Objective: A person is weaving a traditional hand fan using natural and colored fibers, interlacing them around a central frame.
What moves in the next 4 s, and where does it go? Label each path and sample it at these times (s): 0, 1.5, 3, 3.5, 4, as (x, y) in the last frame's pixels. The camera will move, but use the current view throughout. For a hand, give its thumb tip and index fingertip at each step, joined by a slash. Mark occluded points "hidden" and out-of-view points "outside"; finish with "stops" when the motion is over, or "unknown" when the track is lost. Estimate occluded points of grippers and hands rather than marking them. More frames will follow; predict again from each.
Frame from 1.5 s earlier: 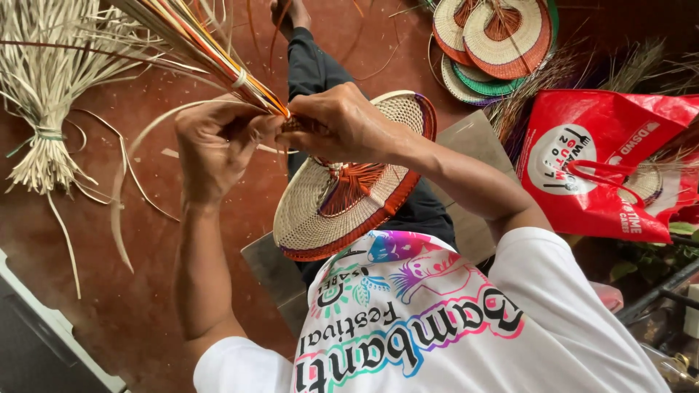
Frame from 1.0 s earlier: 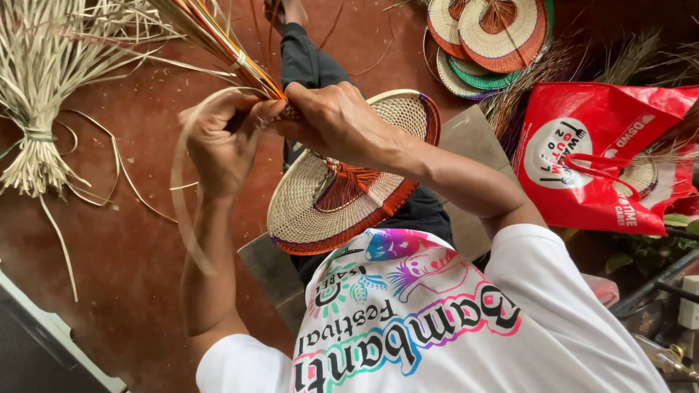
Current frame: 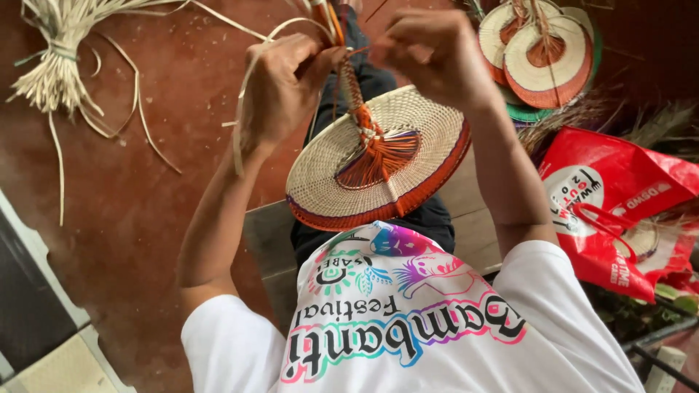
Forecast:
left hand: (341, 48)/(330, 63) (357, 59)/(351, 63) (349, 54)/(335, 67) (358, 58)/(336, 54) (364, 53)/(358, 60)
right hand: (374, 52)/(374, 61) outside unknown

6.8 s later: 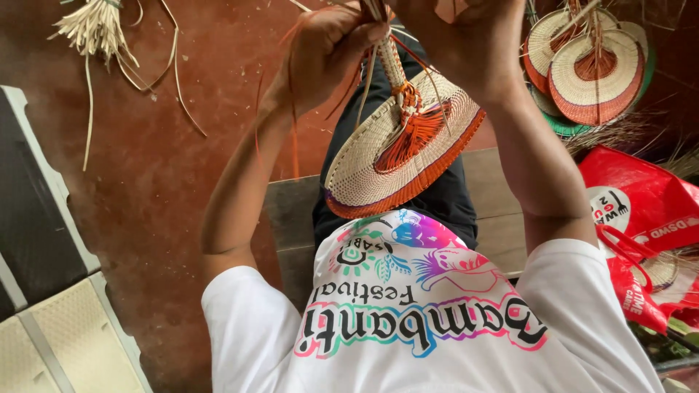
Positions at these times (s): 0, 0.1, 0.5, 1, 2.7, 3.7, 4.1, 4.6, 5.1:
woven cream and orange hand fan with loose fibers: (406, 133) (404, 133) (408, 132) (409, 129) (405, 124) (401, 131) (393, 126) (388, 124) (383, 142)
left hand: (380, 30)/(365, 49) (374, 16)/(372, 39) (404, 42)/(379, 40) (387, 27)/(355, 61) (392, 32)/(395, 28) (375, 55)/(362, 59) (366, 48)/(362, 50) (358, 44)/(359, 31) (340, 64)/(343, 41)
right hand: outside/(421, 15) (385, 49)/(394, 62) (409, 38)/(412, 38) (414, 35)/(405, 53) (407, 40)/(407, 43) (395, 46)/(378, 38) (365, 26)/(363, 17) (384, 18)/(380, 19) (334, 69)/(360, 71)

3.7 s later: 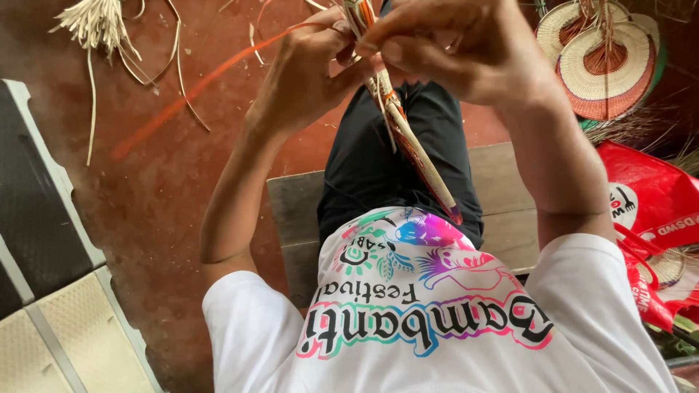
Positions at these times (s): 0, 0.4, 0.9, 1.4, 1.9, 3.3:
woven cream and orange hand fan with loose fibers: (404, 133) (396, 127) (391, 125) (386, 143) (382, 127) (397, 114)
left hand: (377, 55)/(363, 58) (368, 48)/(364, 49) (360, 43)/(361, 30) (341, 63)/(345, 40) (340, 56)/(344, 54) (349, 32)/(355, 24)
right hand: (397, 47)/(380, 38) (366, 25)/(364, 16) (386, 17)/(382, 17) (335, 69)/(363, 71) (347, 25)/(349, 25) (394, 49)/(407, 12)

